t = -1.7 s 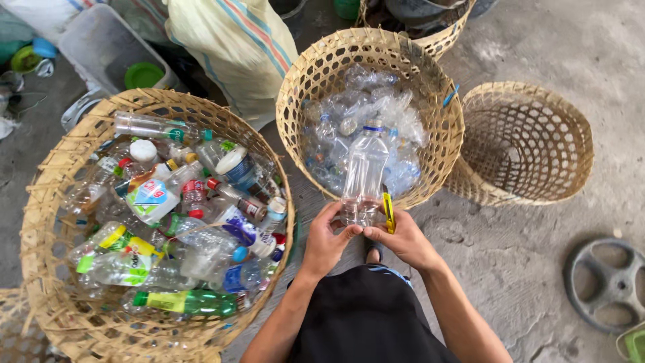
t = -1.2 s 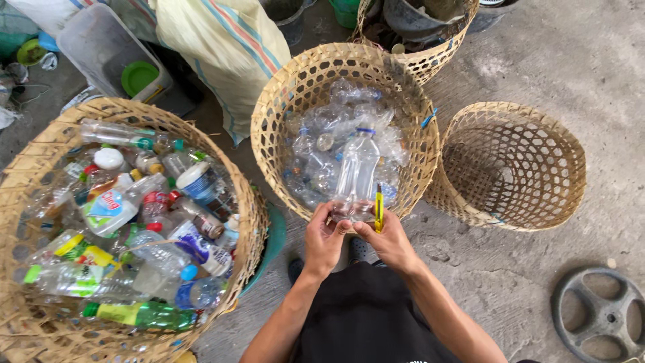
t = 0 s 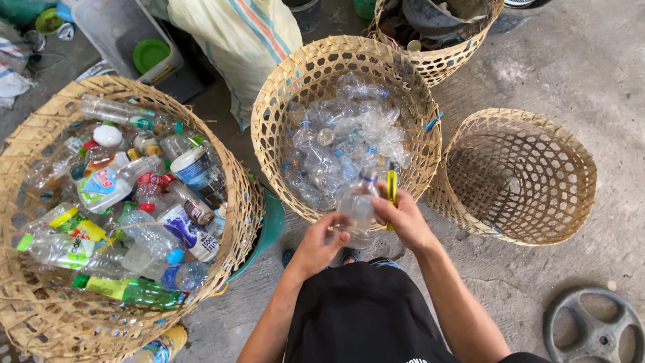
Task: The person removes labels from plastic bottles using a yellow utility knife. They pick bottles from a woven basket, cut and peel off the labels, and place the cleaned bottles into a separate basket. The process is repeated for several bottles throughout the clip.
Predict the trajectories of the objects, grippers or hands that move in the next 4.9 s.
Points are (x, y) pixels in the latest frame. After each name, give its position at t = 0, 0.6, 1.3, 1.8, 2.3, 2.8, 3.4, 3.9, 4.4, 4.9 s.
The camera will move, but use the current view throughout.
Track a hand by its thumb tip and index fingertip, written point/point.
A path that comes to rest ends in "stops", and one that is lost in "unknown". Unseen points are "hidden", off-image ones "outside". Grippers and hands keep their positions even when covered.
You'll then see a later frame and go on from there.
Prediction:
yellow utility knife: (391, 189) (373, 213) (368, 213) (377, 220) (378, 201) (328, 211) (183, 272) (168, 244) (140, 284) outside
clear bottle with dark blue neck ring: (358, 207) (349, 228) (335, 225) (340, 210) (344, 148) (344, 148) (344, 148) (344, 148) hidden hidden
ribbed clear bottle with light blue neck: (152, 235) (152, 235) (152, 235) (152, 235) (152, 235) (152, 235) (152, 235) (152, 235) (114, 302) outside
light blue bottle cap: (177, 256) (177, 256) (177, 256) (177, 256) (177, 256) (177, 256) (177, 256) (180, 246) (145, 288) outside
left hand: (351, 236)/(349, 218) (353, 225)/(346, 206) (328, 204)/(332, 205) (323, 215)/(331, 206) (294, 233)/(308, 227) (260, 264)/(274, 254) outside/(179, 348) outside outside outside
right hand: (372, 202)/(358, 192) (356, 232)/(355, 211) (351, 224)/(350, 216) (361, 230)/(359, 227) (364, 207)/(358, 202) (326, 223)/(317, 218) (173, 289)/(183, 278) (171, 261)/(178, 237) (128, 300)/(140, 285) outside

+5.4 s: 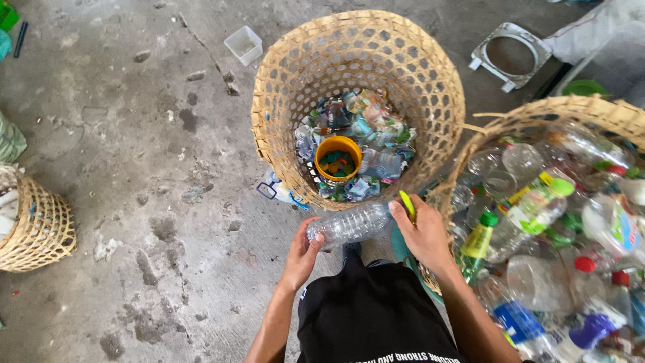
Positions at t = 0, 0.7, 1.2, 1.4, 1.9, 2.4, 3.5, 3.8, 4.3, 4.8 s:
yellow utility knife: (407, 205) (341, 182) (297, 171) (309, 151) (332, 135) (276, 162) (302, 183) (301, 183) (299, 185) (301, 189)
ribbed clear bottle with light blue neck: (351, 225) (294, 205) (266, 185) (261, 180) (228, 169) (233, 164) (267, 159) (266, 161) (259, 154) (257, 150)
light blue bottle cap: (419, 235) (329, 184) (288, 170) (302, 147) hidden hidden hidden hidden hidden hidden
left hand: (323, 235)/(322, 218) (260, 208)/(275, 217) (247, 180)/(260, 197) (229, 172)/(247, 189) (204, 178)/(228, 186) (220, 183)/(236, 180) (260, 172)/(260, 173) (260, 169)/(259, 173) (256, 161)/(252, 167) (257, 155)/(247, 162)
right hand: (394, 205)/(399, 208) (329, 189)/(329, 180) (300, 177)/(287, 162) (302, 153)/(303, 137) (317, 137)/(323, 131) (273, 164)/(270, 168) (299, 182)/(299, 186) (297, 180)/(298, 185) (296, 182)/(296, 186) (298, 187)/(297, 191)

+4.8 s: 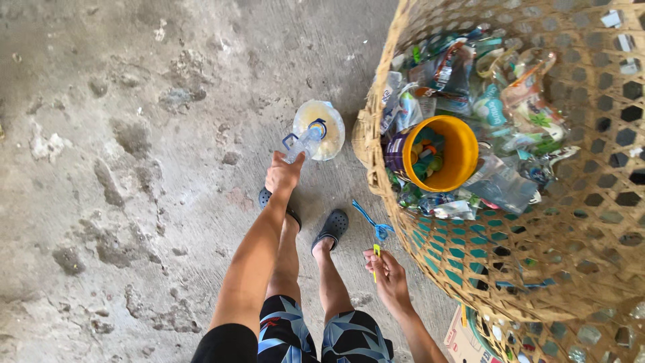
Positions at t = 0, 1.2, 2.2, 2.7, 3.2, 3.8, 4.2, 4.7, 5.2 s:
yellow utility knife: (376, 258) outside outside outside outside outside outside outside outside
ribbed clear bottle with light blue neck: (305, 143) (413, 281) outside outside outside outside outside outside outside
left hand: (304, 155)/(282, 156) (376, 320)/(391, 301) outside outside outside outside outside outside outside
right hand: (373, 257)/(365, 254) outside/(458, 348) outside outside outside outside outside outside outside

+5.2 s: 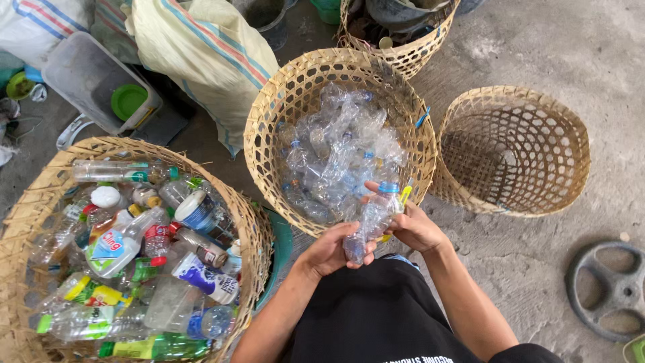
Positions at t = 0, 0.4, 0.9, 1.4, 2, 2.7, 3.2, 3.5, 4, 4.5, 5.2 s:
yellow utility knife: (402, 200) (427, 175) (412, 178) (393, 164) (401, 167) (386, 172) (339, 192) (296, 213) (281, 235) (296, 240) (298, 248)
ribbed clear bottle with light blue neck: (371, 222) (396, 218) (378, 197) (370, 175) (384, 195) stops
white and purple Nutriboost bottle: (206, 278) (206, 278) (206, 278) (206, 278) (206, 278) (206, 278) (206, 278) (206, 278) (206, 278) (241, 263) (220, 293)
dark blue bottle cap: (213, 334) (213, 334) (213, 334) (213, 334) (213, 334) (213, 334) (213, 334) (213, 334) (213, 334) (221, 318) (206, 311)
left hand: (355, 221)/(378, 232) (375, 214)/(406, 223) (388, 211)/(382, 198) (371, 171)/(364, 160) (339, 206)/(334, 203) (317, 229)/(317, 224) (271, 264)/(273, 254) (223, 304)/(226, 296) (220, 285)/(208, 277) (217, 253)/(195, 246) (160, 342)/(174, 322)
right hand: (403, 219)/(373, 188) (436, 201)/(393, 181) (385, 195)/(380, 173) (373, 165)/(379, 149) (386, 177)/(399, 182) (373, 181)/(369, 177) (342, 199)/(330, 193) (300, 221)/(291, 219) (280, 239)/(275, 241) (298, 249)/(293, 248) (302, 260)/(296, 257)

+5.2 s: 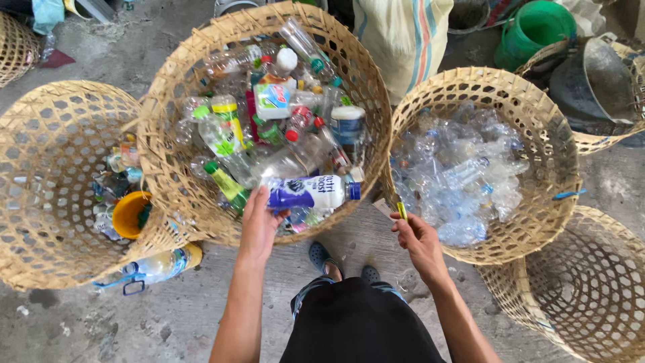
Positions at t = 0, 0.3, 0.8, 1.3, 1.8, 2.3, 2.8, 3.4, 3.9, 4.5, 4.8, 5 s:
yellow utility knife: (401, 210) (432, 239) (468, 261) (442, 263) (365, 273) outside outside (123, 318) (69, 266) (72, 233) (89, 221) (59, 225)
white and purple Nutriboost bottle: (306, 193) (344, 243) (401, 280) (387, 298) (308, 329) outside outside outside (34, 313) (23, 281) (24, 272) (15, 273)
dark blue bottle cap: (354, 191) (396, 238) (443, 266) (428, 271) (356, 286) outside outside (122, 327) (63, 274) (66, 241) (82, 233) (51, 234)
left hand: (262, 188)/(273, 183) (296, 240)/(307, 228) (374, 298)/(358, 261) (364, 321)/(345, 293) (284, 349)/(273, 339) outside outside outside (38, 325)/(77, 319) (21, 301)/(43, 286) (22, 293)/(23, 279) (25, 293)/(41, 283)
right hand: (400, 221)/(391, 216) (416, 247)/(404, 233) (454, 263)/(446, 280) (435, 261)/(436, 281) (355, 279)/(363, 294) outside outside (116, 335)/(120, 326) (70, 277)/(46, 275) (68, 249)/(56, 238) (75, 231)/(83, 231) (52, 239)/(46, 234)

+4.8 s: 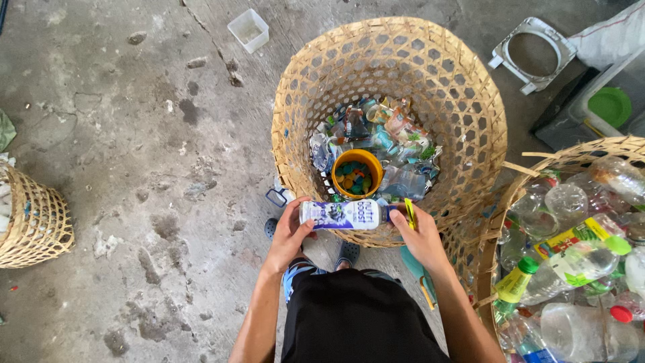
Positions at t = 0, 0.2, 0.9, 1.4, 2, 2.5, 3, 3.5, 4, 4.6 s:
yellow utility knife: (410, 214) (401, 205) (397, 178) (377, 178) (397, 192) (398, 192) (390, 191) (388, 191) (378, 192) (360, 211)
white and purple Nutriboost bottle: (341, 215) (332, 208) (314, 187) (333, 184) (348, 193) (349, 194) (346, 196) (347, 193) (344, 187) (332, 170)
dark blue bottle cap: (390, 213) (382, 200) (366, 175) hidden hidden hidden hidden hidden hidden hidden
left hand: (313, 220)/(311, 199) (299, 209)/(304, 203) (282, 202)/(304, 206) (304, 208)/(323, 195) (319, 213)/(336, 199) (320, 219)/(329, 207) (320, 218)/(330, 208) (322, 216)/(333, 207) (323, 213)/(335, 205) (318, 199)/(329, 183)
right hand: (393, 212)/(388, 209) (382, 209)/(378, 196) (382, 181)/(389, 164) (385, 198)/(378, 173) (399, 207)/(396, 182) (401, 211)/(399, 183) (395, 213)/(392, 185) (392, 213)/(390, 187) (382, 215)/(382, 192) (364, 229)/(362, 205)

